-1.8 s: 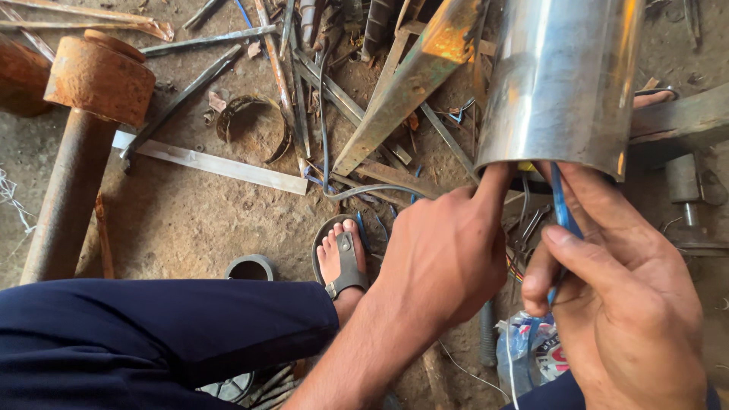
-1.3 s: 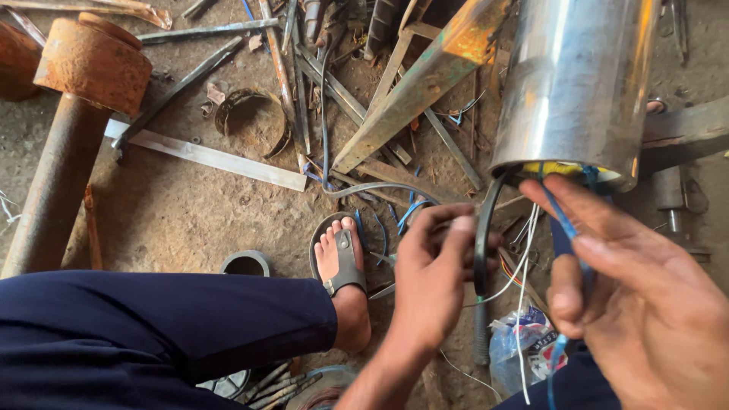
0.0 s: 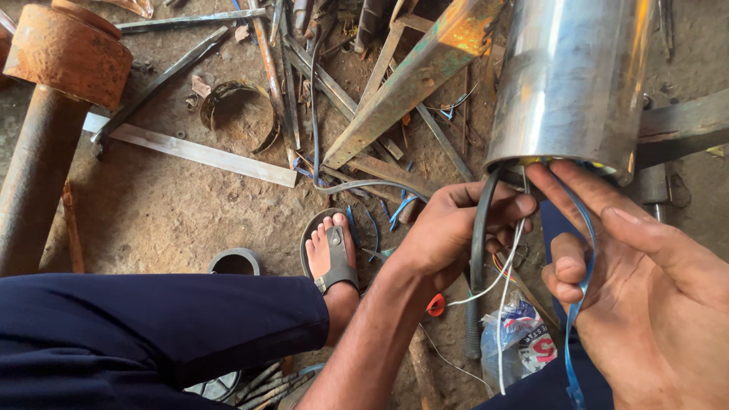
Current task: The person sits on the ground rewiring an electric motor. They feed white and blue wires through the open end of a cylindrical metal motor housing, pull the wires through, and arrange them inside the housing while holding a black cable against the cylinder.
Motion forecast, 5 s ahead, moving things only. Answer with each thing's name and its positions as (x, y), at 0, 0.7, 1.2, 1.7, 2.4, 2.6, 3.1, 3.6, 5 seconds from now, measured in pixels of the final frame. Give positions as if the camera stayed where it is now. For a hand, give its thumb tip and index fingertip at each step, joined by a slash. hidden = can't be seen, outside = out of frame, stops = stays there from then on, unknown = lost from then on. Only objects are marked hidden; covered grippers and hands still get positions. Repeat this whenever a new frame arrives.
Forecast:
flat blue wire strip: (592, 256) (598, 256) (608, 268) (641, 269) (514, 216) (503, 213) (503, 211) (511, 247) (579, 250)
thin white wire: (509, 262) (486, 307) (483, 293) (503, 297) (500, 284) (505, 281) (509, 276) (521, 278) (600, 264)
flat black cable: (480, 222) (489, 230) (478, 229) (487, 235) (466, 262) (468, 261) (483, 269) (502, 272) (547, 254)
left hand: (525, 205)/(526, 208) (511, 245)/(501, 254) (497, 253)/(487, 265) (511, 245)/(510, 254) (490, 302)/(491, 305) (487, 307)/(493, 313) (510, 317)/(503, 323) (522, 295)/(530, 289) (563, 224)/(576, 234)
right hand: (635, 216)/(560, 174) (625, 215)/(561, 173) (644, 245)/(567, 194) (695, 261)/(606, 195) (562, 244)/(538, 237) (533, 227)/(524, 224) (513, 218)/(513, 219) (577, 264)/(547, 266) (586, 313)/(601, 313)

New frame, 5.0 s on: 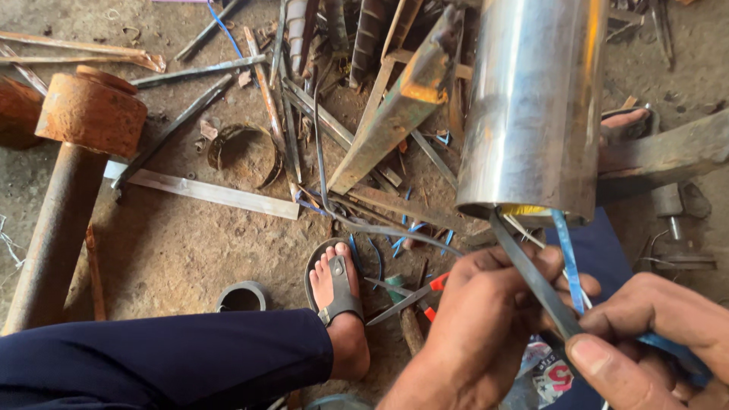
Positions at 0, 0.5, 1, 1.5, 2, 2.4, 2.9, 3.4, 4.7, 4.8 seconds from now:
flat blue wire strip: (573, 279) (514, 278) (497, 257) (488, 254) (462, 331) (498, 345) (531, 273) (530, 249) (488, 255) (473, 249)
thin white wire: (583, 298) (514, 306) (442, 397) (490, 274) (393, 393) (432, 404) (420, 336) (422, 330) (412, 353) (395, 338)
flat black cable: (538, 285) (492, 289) (461, 281) (449, 279) (421, 267) (426, 280) (418, 267) (423, 260) (458, 199) (456, 193)
left hand: (549, 255)/(563, 265) (509, 253)/(524, 262) (490, 242)/(498, 258) (488, 230)/(492, 250) (472, 220)/(481, 248) (475, 217)/(488, 229) (461, 214)/(471, 229) (469, 209)/(480, 228) (461, 204)/(447, 193) (460, 205)/(446, 194)
right hand: (584, 346)/(599, 345) (509, 350)/(520, 346) (457, 342)/(476, 342) (441, 327)/(462, 333) (413, 334)/(436, 335) (445, 332)/(452, 329) (547, 295)/(533, 298) (538, 273)/(527, 266) (474, 216)/(459, 217) (463, 213)/(450, 206)

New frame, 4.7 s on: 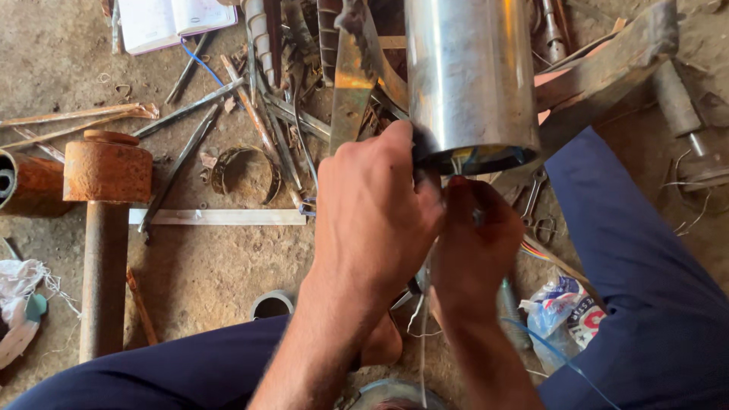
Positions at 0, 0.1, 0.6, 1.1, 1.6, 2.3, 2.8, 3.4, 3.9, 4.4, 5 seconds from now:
flat blue wire strip: (478, 216) (462, 214) (517, 343) (463, 210) (485, 223) (471, 176) (505, 186) (565, 193) (596, 162) (572, 191) (595, 176)
thin white wire: (423, 325) (404, 314) (400, 314) (412, 279) (444, 270) (451, 284) (470, 276) (477, 265) (493, 270) (488, 281) (493, 276)
flat black cable: (421, 169) (418, 163) (410, 167) (409, 165) (411, 173) (421, 172) (431, 201) (438, 188) (450, 168) (449, 172) (446, 177)
left hand: (426, 172)/(410, 165) (425, 174)/(409, 166) (419, 164)/(410, 161) (423, 163)/(406, 165) (428, 163)/(416, 142) (434, 169)/(417, 154) (459, 191)/(458, 214) (472, 186)/(480, 202) (475, 162)/(485, 180) (476, 166)/(481, 181) (476, 172)/(485, 185)
right hand: (456, 181)/(443, 185) (444, 180)/(432, 177) (446, 175)/(425, 182) (442, 175)/(427, 173) (464, 191)/(450, 195) (472, 190)/(465, 197) (518, 218)/(512, 210) (529, 168)/(544, 175) (568, 152)/(574, 156) (540, 174)/(541, 180) (558, 161)/(564, 180)

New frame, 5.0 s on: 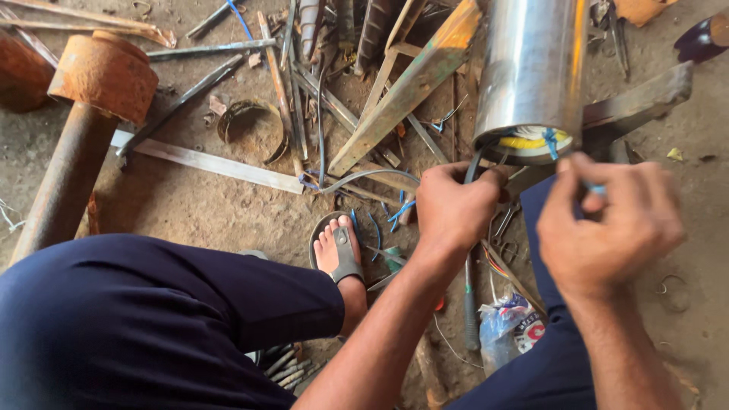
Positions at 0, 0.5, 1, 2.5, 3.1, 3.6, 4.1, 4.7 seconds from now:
flat blue wire strip: (595, 189) (542, 197) (543, 192) (563, 184) (574, 189) (555, 191) (543, 188) (547, 287)
thin white wire: (490, 260) (484, 256) (483, 261) hidden hidden (487, 213) stops
flat black cable: (472, 169) (471, 169) (470, 170) hidden hidden (475, 166) (468, 196) (465, 198)
left hand: (501, 168)/(500, 183) (496, 171)/(491, 181) (499, 172)/(490, 187) (511, 199)/(501, 193) (496, 191)/(491, 163) (473, 174)/(462, 171) (458, 184)/(451, 179) (455, 181)/(441, 165)
right hand: (568, 173)/(571, 187) (528, 170)/(535, 180) (522, 178)/(528, 178) (531, 156)/(546, 154) (556, 164)/(561, 159) (537, 159)/(548, 183) (534, 159)/(536, 134) (530, 160)/(529, 123)

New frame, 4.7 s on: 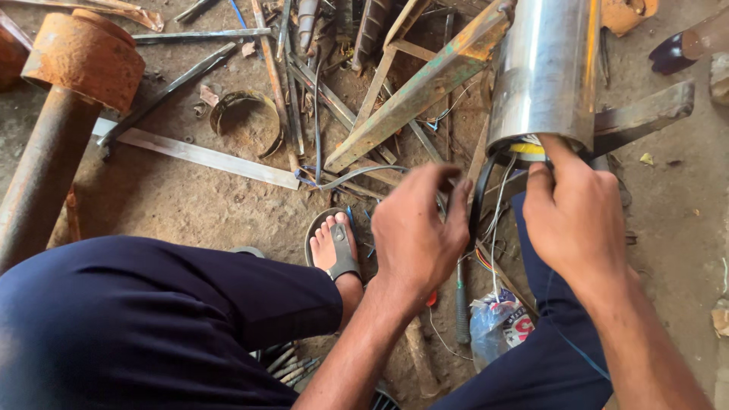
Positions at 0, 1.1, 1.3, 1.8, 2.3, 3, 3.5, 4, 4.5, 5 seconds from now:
flat blue wire strip: (549, 285) (569, 195) (551, 151) (539, 202) (470, 297) (562, 369) (516, 177) (526, 166) (562, 335) (518, 234)
left hand: (467, 183)/(454, 167) (495, 135)/(469, 17) (498, 131)/(468, 18) (494, 136)/(469, 26) (528, 187)/(514, 172) (510, 185)/(501, 183) (467, 152)/(465, 147) (481, 169)/(496, 173) stops
right hand: (536, 164)/(535, 128) (551, 157)/(555, 160) (545, 157)/(542, 168) (547, 162)/(543, 170) (544, 159)/(540, 163) (530, 199)/(526, 128) (500, 188)/(507, 144) (521, 175)/(537, 134) (528, 157)/(524, 135) (544, 154)/(531, 134)

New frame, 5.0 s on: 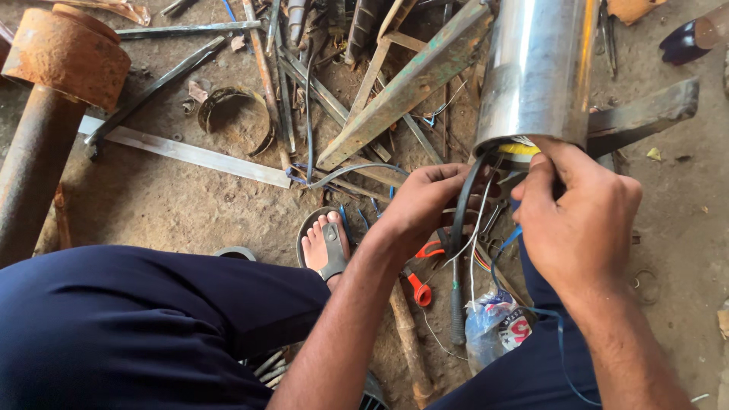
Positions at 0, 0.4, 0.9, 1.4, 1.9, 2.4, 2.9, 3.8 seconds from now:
flat blue wire strip: (508, 241) (502, 239) (545, 321) (552, 325) (500, 206) (474, 230) hidden hidden
thin white wire: (477, 225) (477, 225) (477, 229) (478, 229) (477, 248) (466, 261) (473, 251) (467, 251)
left hand: (470, 171)/(488, 177) (483, 168)/(493, 182) (479, 170)/(493, 179) (489, 170)/(496, 183) (480, 172)/(493, 178) (479, 170)/(490, 179) (488, 169)/(498, 174) (473, 173)/(482, 179)
right hand: (536, 157)/(523, 135) (527, 157)/(516, 139) (504, 151)/(511, 140) (508, 156)/(513, 147) (497, 151)/(488, 170) (480, 166)/(484, 158) (503, 145)/(510, 153) (511, 141)/(507, 153)

